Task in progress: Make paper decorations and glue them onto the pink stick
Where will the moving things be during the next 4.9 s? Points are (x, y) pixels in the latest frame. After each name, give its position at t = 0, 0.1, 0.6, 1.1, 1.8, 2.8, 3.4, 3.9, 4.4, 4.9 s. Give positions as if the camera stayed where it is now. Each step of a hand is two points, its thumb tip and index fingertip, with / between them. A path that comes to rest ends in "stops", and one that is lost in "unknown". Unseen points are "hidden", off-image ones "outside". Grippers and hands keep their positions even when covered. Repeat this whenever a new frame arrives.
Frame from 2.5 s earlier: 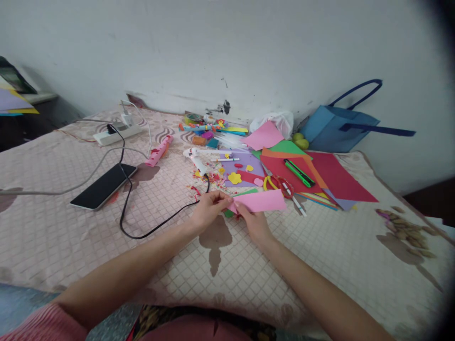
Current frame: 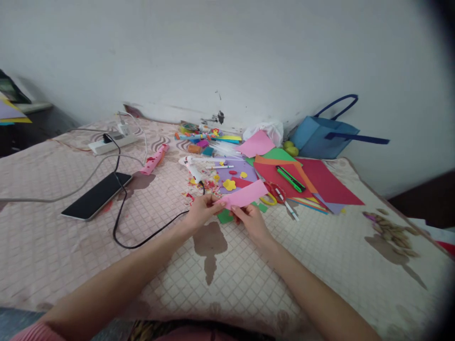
pink folded paper: (243, 196) (244, 195) (241, 195) (238, 195) (229, 199) (226, 196) (227, 201) stops
scissors with yellow and red handles: (269, 193) (269, 193) (269, 193) (266, 189) (276, 177) (264, 246) (256, 239) stops
left hand: (227, 203)/(221, 208) (227, 201)/(221, 207) (226, 201)/(220, 206) (226, 202)/(220, 206) (226, 203)/(221, 204) (223, 198)/(223, 198) (227, 201)/(225, 204) stops
right hand: (233, 206)/(231, 213) (232, 207)/(231, 215) (244, 199)/(244, 204) (259, 190)/(255, 194) (275, 185)/(277, 181) (263, 252)/(258, 260) (250, 247)/(251, 251) (249, 245)/(253, 253) (248, 244)/(253, 252) (248, 243)/(248, 249)

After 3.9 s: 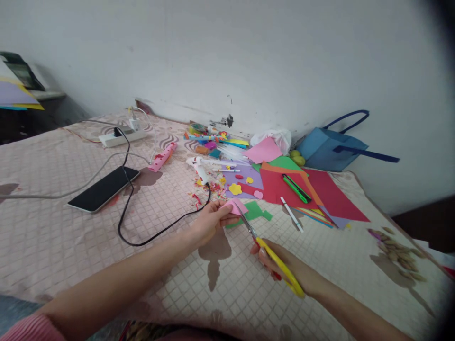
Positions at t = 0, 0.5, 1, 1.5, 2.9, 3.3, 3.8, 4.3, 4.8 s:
pink folded paper: (235, 207) (235, 205) (234, 206) (235, 206) (236, 214) (233, 212) (228, 206) (234, 214) (240, 215)
pink paper strip offcut: hidden hidden hidden hidden (243, 208) (253, 195) stops
scissors with yellow and red handles: (264, 247) (263, 246) (262, 245) (262, 246) (261, 244) (263, 235) (270, 214) (277, 218) (277, 218)
right hand: (256, 254)/(258, 261) (255, 252)/(258, 260) (254, 251)/(253, 257) (253, 253)/(259, 263) (250, 246)/(256, 261) (253, 238)/(257, 247) (269, 217)/(274, 209) (241, 216)/(239, 217) (240, 211)/(245, 220)

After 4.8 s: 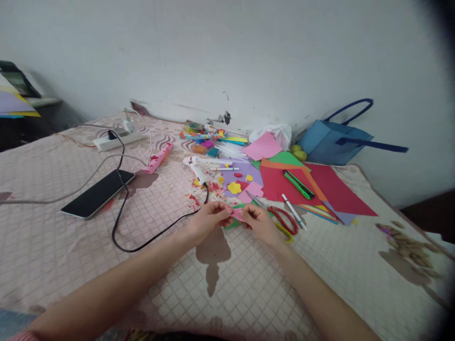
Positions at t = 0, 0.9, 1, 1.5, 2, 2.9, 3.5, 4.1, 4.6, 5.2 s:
left hand: (235, 211)/(231, 212) (230, 219)/(234, 210) (230, 218)/(232, 211) (229, 218)/(233, 212) (235, 214)/(230, 215) stops
right hand: (237, 211)/(244, 220) (242, 216)/(240, 208) (242, 216)/(242, 209) (240, 217)/(239, 213) (239, 215)/(242, 218) (236, 217)/(241, 223) (236, 217)/(240, 223) (240, 212)/(234, 220) stops

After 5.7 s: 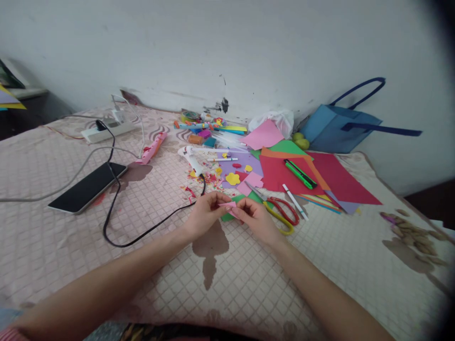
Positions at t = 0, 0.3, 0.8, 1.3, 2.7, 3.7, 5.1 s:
left hand: (234, 207)/(231, 203) (226, 195)/(226, 193) (230, 200)/(230, 209) (231, 207)/(228, 210) (227, 201)/(231, 201) (232, 210)/(230, 210) (234, 203)/(230, 211)
right hand: (233, 209)/(237, 214) (237, 205)/(241, 211) (237, 204)/(241, 211) (233, 210)/(238, 212) (245, 204)/(243, 205) (242, 202)/(238, 203) (238, 204)/(238, 208)

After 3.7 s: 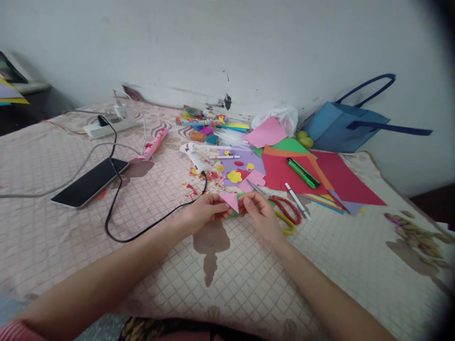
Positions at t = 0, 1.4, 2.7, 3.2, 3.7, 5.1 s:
pink folded paper: (231, 201) (234, 202) (232, 206) (234, 207) (233, 206) (233, 210)
right hand: (244, 200)/(240, 201) (240, 202)/(239, 206) (234, 210)/(238, 213) (236, 208)/(237, 206) (238, 207)/(237, 207) (235, 207)/(238, 214)

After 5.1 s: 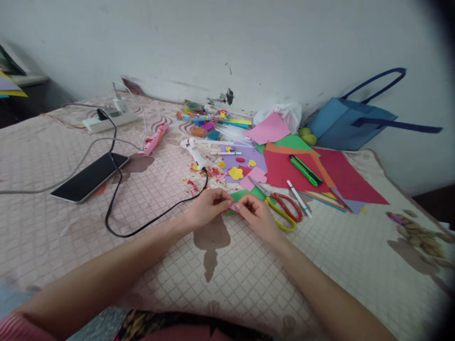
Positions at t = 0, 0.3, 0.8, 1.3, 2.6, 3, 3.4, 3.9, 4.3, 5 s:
left hand: (235, 203)/(234, 207) (236, 204)/(230, 209) (236, 196)/(232, 206) (231, 192)/(231, 201) (233, 202)/(228, 202) (234, 207)/(230, 208) (236, 207)/(231, 210) (237, 205)/(233, 209) (236, 208)/(231, 209) (238, 209)/(234, 208)
right hand: (236, 204)/(239, 210) (236, 204)/(238, 210) (239, 202)/(240, 208) (237, 202)/(238, 199) (240, 208)/(234, 204) (238, 204)/(238, 205) stops

